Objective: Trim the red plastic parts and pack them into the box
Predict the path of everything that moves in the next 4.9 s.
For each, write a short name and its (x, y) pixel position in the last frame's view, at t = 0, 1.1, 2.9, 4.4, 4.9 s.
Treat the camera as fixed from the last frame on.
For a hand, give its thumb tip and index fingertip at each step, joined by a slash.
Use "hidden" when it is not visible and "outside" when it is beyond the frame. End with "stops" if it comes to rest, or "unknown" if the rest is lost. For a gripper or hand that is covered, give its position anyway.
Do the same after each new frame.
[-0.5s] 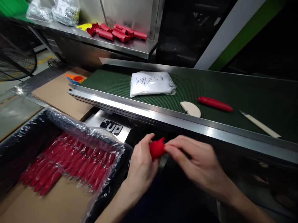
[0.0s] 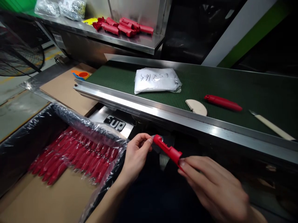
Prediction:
red plastic handle part: (168, 150) (147, 152) (47, 176) hidden hidden
red plastic handle part: (223, 103) (223, 103) hidden (150, 134) (138, 141)
small clear plastic bag: (156, 146) (138, 146) (48, 177) hidden hidden
left hand: (152, 138)/(153, 140) (137, 146)/(140, 148) (67, 176)/(63, 177) (151, 137)/(159, 118) unknown
right hand: (187, 175)/(178, 168) (163, 166)/(154, 160) unknown

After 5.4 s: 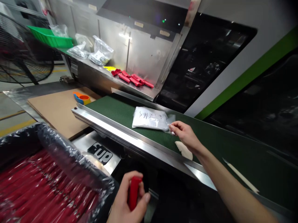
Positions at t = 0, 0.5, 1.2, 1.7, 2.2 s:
red plastic handle part: (134, 192) (148, 190) (177, 205) (194, 216) (187, 213)
small clear plastic bag: (170, 123) (169, 185) (171, 191) (173, 195) (168, 214)
left hand: (148, 188)/(140, 176) (164, 190)/(154, 178) (165, 210)/(166, 181) (169, 196)/(169, 199) (161, 193)/(162, 194)
right hand: (169, 125)/(169, 129) (170, 184)/(166, 188) (194, 217)/(190, 214) outside outside

